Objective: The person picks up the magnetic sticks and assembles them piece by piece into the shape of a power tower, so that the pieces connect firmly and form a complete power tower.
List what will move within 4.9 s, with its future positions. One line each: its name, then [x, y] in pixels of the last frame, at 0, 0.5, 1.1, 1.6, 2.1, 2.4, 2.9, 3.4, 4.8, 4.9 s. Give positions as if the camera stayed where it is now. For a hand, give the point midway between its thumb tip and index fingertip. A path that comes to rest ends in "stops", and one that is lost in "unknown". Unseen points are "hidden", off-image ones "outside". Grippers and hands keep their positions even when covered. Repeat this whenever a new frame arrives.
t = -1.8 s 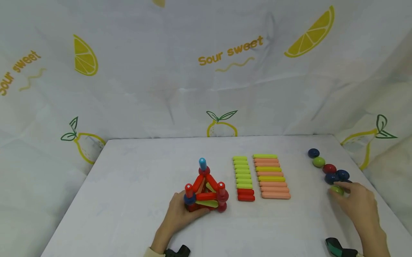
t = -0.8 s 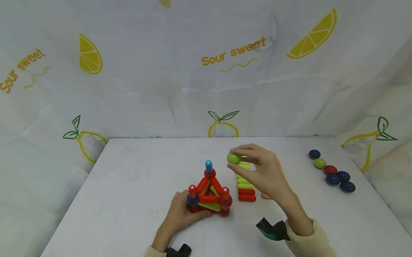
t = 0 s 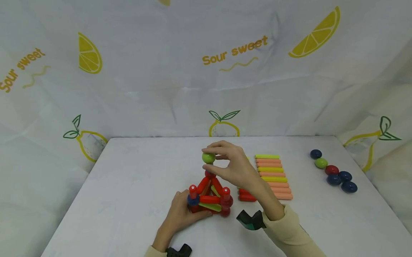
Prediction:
green magnetic ball: [321, 163] [321, 163] [319, 160] [298, 149] [231, 180] [226, 187] stops
red magnetic ball: [332, 170] [332, 170] [332, 170] [332, 170] [332, 170] [332, 170] [332, 170] hidden [260, 150] [239, 158]
left hand: [215, 202] [214, 204] [214, 204] [215, 204] [215, 203] [216, 203] [214, 202] [214, 204] [200, 192] [201, 192]
right hand: [208, 161] [286, 138] [324, 162] [299, 151] [232, 186] [225, 194] [227, 196] [299, 154] [263, 154] [241, 164]

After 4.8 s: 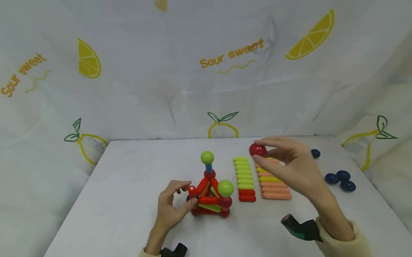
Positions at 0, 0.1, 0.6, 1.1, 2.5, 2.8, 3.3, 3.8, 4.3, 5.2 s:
magnetic stick tower: [209, 194] [209, 194] [197, 205] [201, 195] [208, 195] [208, 195] [207, 200] [207, 198] [206, 198] [209, 194]
red magnetic ball: [257, 150] [237, 159] [190, 186] stops
long pink magnetic stick: [276, 196] [276, 196] [276, 196] [276, 196] [263, 180] [224, 163] [202, 178] [205, 189] [205, 190] [209, 193]
right hand: [260, 154] [239, 165] [190, 190] [195, 183] [262, 182] [224, 169] [198, 180] [203, 192] [204, 196] [230, 197]

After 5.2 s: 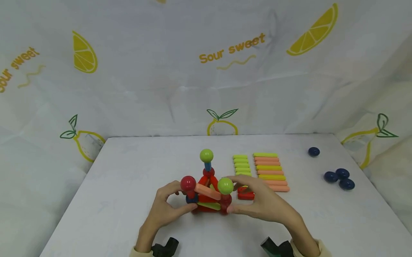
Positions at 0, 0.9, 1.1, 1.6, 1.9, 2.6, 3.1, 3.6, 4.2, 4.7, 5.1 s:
green magnetic ball: [206, 156] [227, 178] [229, 180] [231, 188] [230, 188] [226, 186] [226, 186] [225, 188] [225, 190] [215, 196] [196, 199]
green magnetic ball: [225, 186] [191, 197] [191, 196] [191, 191] [189, 189] [188, 188] [187, 187] [187, 188] [188, 187] [185, 175] [194, 165]
red magnetic ball: [188, 183] [196, 162] [200, 161] [208, 161] [209, 160] [208, 159] [208, 159] [208, 159] [208, 160] [216, 163] [225, 178]
long pink magnetic stick: [208, 191] [196, 179] [199, 180] [203, 180] [202, 178] [200, 181] [200, 181] [200, 181] [201, 179] [203, 176] [209, 180]
long pink magnetic stick: [279, 188] [279, 188] [279, 188] [267, 190] [268, 193] [207, 174] [204, 190] [205, 194] [207, 196] [199, 193] [195, 182]
left hand: [199, 197] [203, 193] [205, 193] [205, 194] [203, 193] [198, 196] [197, 195] [197, 196] [198, 201] [190, 195] [196, 200]
right hand: [229, 196] [216, 234] [246, 213] [268, 193] [267, 193] [205, 174] [202, 192] [202, 196] [220, 191] [224, 217] [213, 227]

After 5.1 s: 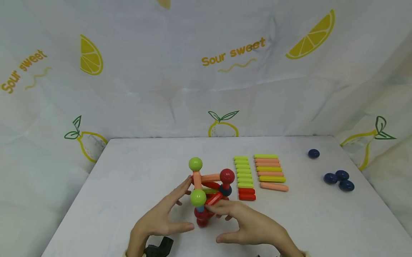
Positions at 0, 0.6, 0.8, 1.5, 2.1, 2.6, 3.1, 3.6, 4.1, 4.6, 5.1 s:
green magnetic ball: [198, 198] [189, 185] [189, 184] stops
green magnetic ball: [196, 164] [206, 157] stops
red magnetic ball: [227, 176] [225, 183] [225, 183] [219, 185] [219, 185] [219, 185] [224, 183] [229, 181] [223, 186] stops
long pink magnetic stick: [197, 181] [201, 176] [201, 176] [201, 173] stops
long pink magnetic stick: [274, 186] [272, 187] [269, 186] [241, 163] [199, 180] [202, 188] [203, 190] stops
left hand: [197, 199] [207, 197] [205, 198] [199, 190] [191, 184] [191, 184] [191, 184] [200, 196] stops
right hand: [214, 226] [267, 191] [272, 192] [241, 167] [199, 181] [203, 193] [203, 194] [230, 173] [227, 187] [236, 179] [248, 204]

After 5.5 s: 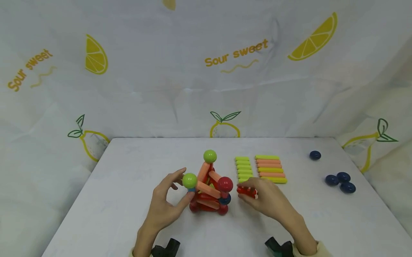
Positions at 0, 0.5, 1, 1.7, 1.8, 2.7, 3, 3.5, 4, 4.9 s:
green magnetic ball: [189, 181] [190, 180] [189, 180] [189, 176] [187, 173] [205, 167] [206, 166] [212, 163] stops
green magnetic ball: [210, 156] [210, 156] [210, 156] [212, 156] [215, 157] [229, 191] stops
red magnetic ball: [225, 184] [225, 184] [225, 184] [224, 186] [221, 188] [192, 203] [191, 200] [191, 192] stops
long pink magnetic stick: [214, 176] hidden hidden [214, 173] [215, 171] [212, 194] [211, 202] [212, 199] [211, 199] hidden
long pink magnetic stick: [203, 172] [203, 172] [203, 172] [205, 169] [205, 170] [215, 185] [216, 186] [218, 183] [219, 184] hidden
short red magnetic stick: [246, 191] [208, 182] [208, 182] [205, 180] [203, 180] [199, 184] [200, 181] [202, 177] stops
short red magnetic stick: [254, 195] [254, 195] [254, 195] [254, 195] [254, 195] [254, 195] [254, 195] [247, 190] [244, 186] [210, 190]
left hand: [195, 183] [193, 182] [193, 182] [193, 189] [192, 186] [206, 203] [217, 203] [215, 203] [207, 191] [197, 192]
right hand: [243, 193] [205, 185] [204, 187] [219, 191] [219, 194] [202, 222] [245, 189] [247, 195] [242, 188] [206, 198]

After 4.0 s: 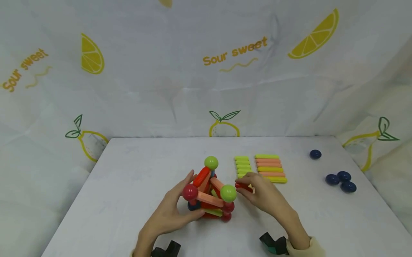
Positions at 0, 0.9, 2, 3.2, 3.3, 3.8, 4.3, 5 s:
green magnetic ball: [211, 163] [211, 163] [218, 163] [223, 191] [224, 192] [230, 194] stops
green magnetic ball: [228, 193] [228, 193] [218, 199] [186, 197] [187, 195] [192, 191] stops
red magnetic ball: [190, 192] [189, 192] [185, 178] [200, 163] [203, 162] [212, 162] stops
long pink magnetic stick: [210, 200] hidden [203, 198] [197, 185] [198, 185] [206, 183] hidden hidden
long pink magnetic stick: [218, 184] hidden [217, 184] [206, 201] [207, 201] [212, 201] hidden hidden
long pink magnetic stick: [204, 183] hidden [205, 178] [210, 185] [211, 185] [217, 185] hidden hidden
short red magnetic stick: [202, 176] [202, 176] [202, 171] [211, 176] [213, 176] [221, 177] stops
short red magnetic stick: [243, 187] [208, 193] [201, 188] [193, 179] [195, 178] [202, 176] stops
short lime green magnetic stick: hidden hidden hidden [245, 187] [245, 187] [243, 173] [207, 191] [208, 192]
left hand: [206, 192] [196, 193] [186, 184] [203, 189] [203, 189] [218, 199] [217, 203] [217, 203]
right hand: [241, 188] [205, 199] [219, 205] [247, 191] [247, 192] [239, 174] [203, 195] [204, 197]

